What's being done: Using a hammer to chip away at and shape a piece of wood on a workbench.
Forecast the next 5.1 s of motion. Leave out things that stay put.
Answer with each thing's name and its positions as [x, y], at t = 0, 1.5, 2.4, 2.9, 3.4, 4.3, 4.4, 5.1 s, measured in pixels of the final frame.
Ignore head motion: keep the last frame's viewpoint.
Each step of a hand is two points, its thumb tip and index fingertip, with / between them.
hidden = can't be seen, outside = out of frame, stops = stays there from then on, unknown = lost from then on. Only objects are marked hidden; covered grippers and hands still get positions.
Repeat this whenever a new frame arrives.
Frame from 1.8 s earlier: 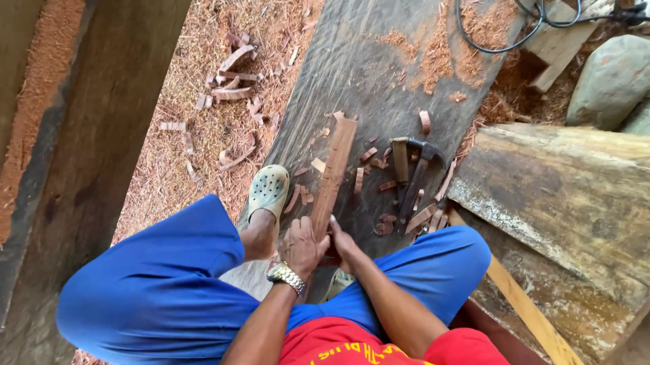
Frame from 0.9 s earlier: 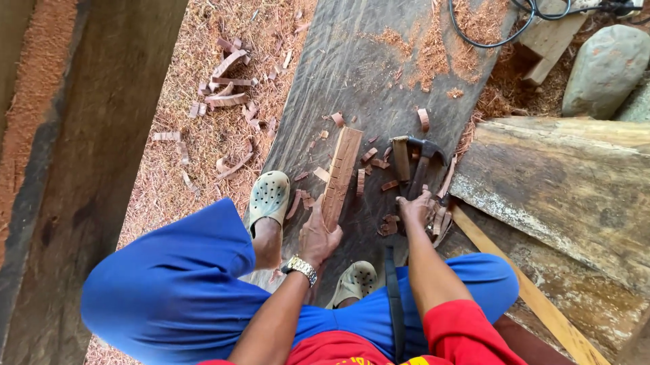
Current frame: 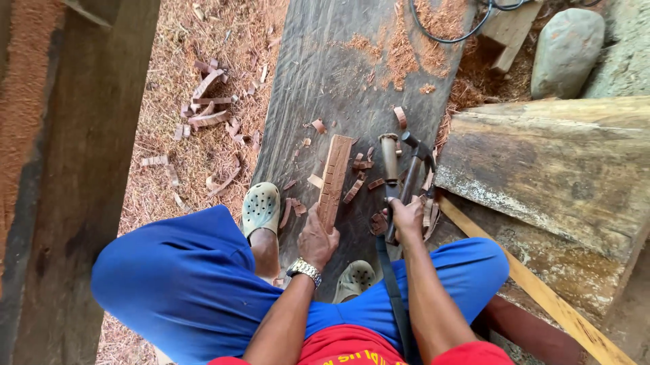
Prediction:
reddish wooden slat: [330, 195] outside stops
claw hammer: [412, 174] [418, 284] [441, 319] [449, 327] [452, 345] outside outside outside
wooden-handled chisel: [391, 174] [369, 236] [334, 220] [335, 223] [342, 213] [336, 198] [336, 206] [336, 204]
left hand: [334, 228]/[315, 201] [342, 212]/[346, 191] [368, 221]/[362, 209] [371, 222]/[364, 215] [374, 215]/[366, 207] [372, 212]/[374, 194] stops
right hand: [391, 198]/[399, 198] [381, 282]/[385, 268] [403, 308]/[415, 293] [403, 314]/[419, 297] [407, 326]/[427, 305] [425, 350]/[454, 339] [418, 333]/[439, 307] [417, 334]/[439, 286]

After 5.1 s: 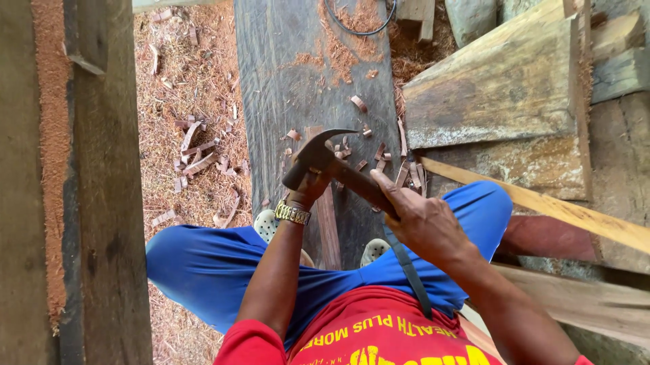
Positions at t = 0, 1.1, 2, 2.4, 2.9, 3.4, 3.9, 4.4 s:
claw hammer: [355, 181] [400, 189] [395, 195] [393, 196] [390, 195] [381, 197] [376, 209] [361, 198]
left hand: [338, 167]/[337, 151] [334, 166]/[335, 162] [335, 172]/[329, 164] [315, 160]/[325, 161] [293, 156]/[317, 157] [339, 180]/[332, 163] [341, 173]/[334, 156] [345, 171]/[339, 157]
right hand: [386, 217]/[379, 166] [408, 224]/[417, 208] [405, 226]/[413, 208] [402, 228]/[410, 208] [400, 227]/[407, 208] [397, 227]/[402, 205] [395, 233]/[403, 207] [391, 233]/[391, 192]

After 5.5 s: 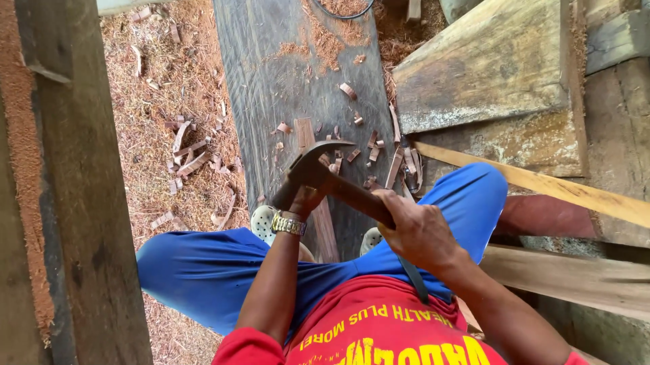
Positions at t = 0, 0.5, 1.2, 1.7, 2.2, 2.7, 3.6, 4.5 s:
claw hammer: [350, 194] [403, 186] [400, 193] [395, 194] [401, 207] [347, 200] [357, 186] [375, 225]
wooden-handled chisel: [306, 180] [322, 139] [328, 157] [327, 156] [322, 162] [295, 164] [308, 170] [312, 168]
left hand: [335, 174]/[331, 161] [345, 146]/[325, 122] [352, 164]/[343, 151] [350, 160]/[340, 151] [346, 165]/[337, 154] [315, 163]/[321, 150] [333, 174]/[331, 153] [323, 160]/[328, 156]
right hand: [379, 224]/[379, 197] [392, 219]/[411, 213] [388, 222]/[404, 212] [384, 221]/[400, 207] [382, 219]/[400, 208] [370, 225]/[377, 206] [383, 214]/[385, 192] [370, 219]/[371, 191]

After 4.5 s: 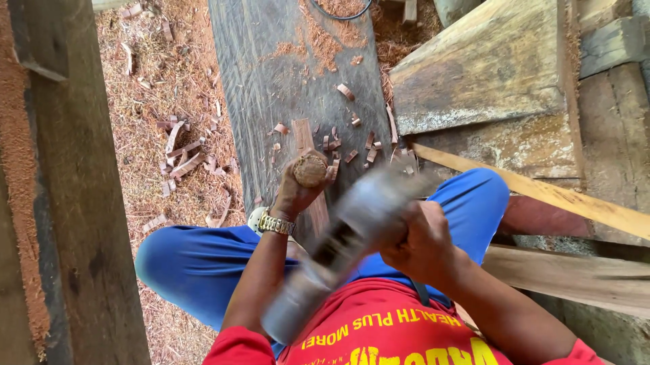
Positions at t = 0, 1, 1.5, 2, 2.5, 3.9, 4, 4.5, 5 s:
claw hammer: [376, 228] [344, 192] [346, 192] [349, 203] [396, 177] [396, 177] [396, 177] [424, 196] [374, 179]
wooden-handled chisel: [310, 170] [299, 177] [301, 177] [309, 177] [324, 144] [325, 144] [325, 144] [327, 144] [312, 139]
left hand: [321, 163]/[326, 158] [331, 177]/[327, 162] [329, 173]/[330, 164] [322, 174]/[331, 169] [334, 138]/[338, 125] [350, 152]/[341, 140] [349, 151]/[341, 139] [347, 153]/[341, 131] [332, 143]/[335, 127]
right hand: [371, 222]/[372, 194] [374, 216]/[375, 190] [372, 216]/[372, 188] [379, 228]/[378, 200] [391, 205]/[404, 193] [391, 207]/[405, 198] [391, 208]/[405, 198] [395, 207]/[415, 188] [382, 208]/[394, 181]

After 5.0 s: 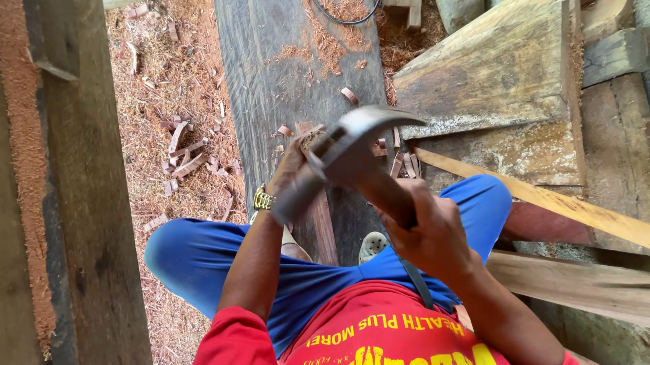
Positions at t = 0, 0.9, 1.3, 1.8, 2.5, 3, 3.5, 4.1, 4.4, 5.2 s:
claw hammer: [376, 186] [356, 181] [368, 183] [388, 209] [353, 182] [354, 185] [356, 184] [393, 167] [397, 179] [392, 179]
wooden-handled chisel: [314, 144] [306, 157] [312, 156] [309, 157] [311, 164] [313, 166] [316, 163] [326, 142] [330, 146] [329, 146]
left hand: [334, 149]/[337, 133] [329, 164]/[330, 145] [333, 165]/[330, 151] [334, 163]/[330, 152] [334, 172]/[335, 157] [334, 166]/[335, 151] [334, 167]/[338, 148] [341, 152]/[342, 131] [348, 165]/[346, 139] [351, 162]/[347, 145]
right hand: [384, 214]/[396, 188] [377, 207]/[381, 186] [368, 211]/[380, 185] [372, 204]/[382, 186] [373, 210]/[377, 191] [370, 213]/[376, 195] [374, 209]/[377, 189] [390, 198]/[403, 182] [394, 208]/[409, 193] [391, 210]/[406, 196]

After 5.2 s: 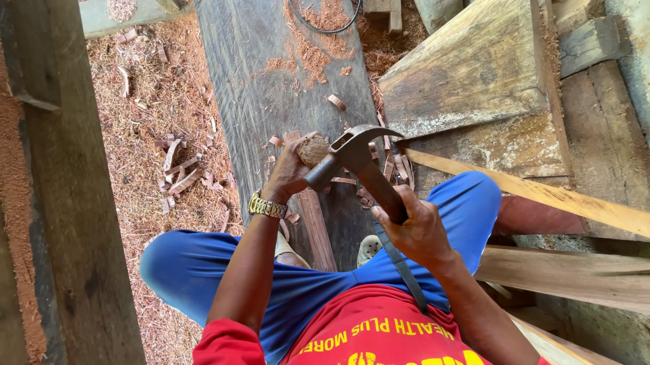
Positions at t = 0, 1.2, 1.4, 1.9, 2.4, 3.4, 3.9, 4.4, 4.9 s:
claw hammer: [374, 180] [343, 186] [338, 186] [341, 187] [336, 187] [336, 190] [342, 193] [371, 188] [377, 194]
wooden-handled chisel: [312, 152] [297, 161] [289, 161] [294, 165] [293, 167] [293, 170] [299, 175] [318, 159] [320, 163]
left hand: [335, 166]/[330, 149] [309, 154]/[321, 140] [315, 167]/[317, 155] [312, 162]/[320, 148] [310, 170]/[314, 154] [313, 177]/[315, 155] [309, 184]/[300, 157] [342, 178]/[342, 161] [341, 178]/[338, 154]
right hand: [376, 212]/[388, 197] [364, 212]/[368, 188] [362, 212]/[367, 188] [363, 212]/[368, 191] [360, 213]/[364, 190] [357, 213]/[361, 194] [358, 215]/[363, 197] [374, 218]/[386, 206] [377, 226]/[391, 213]

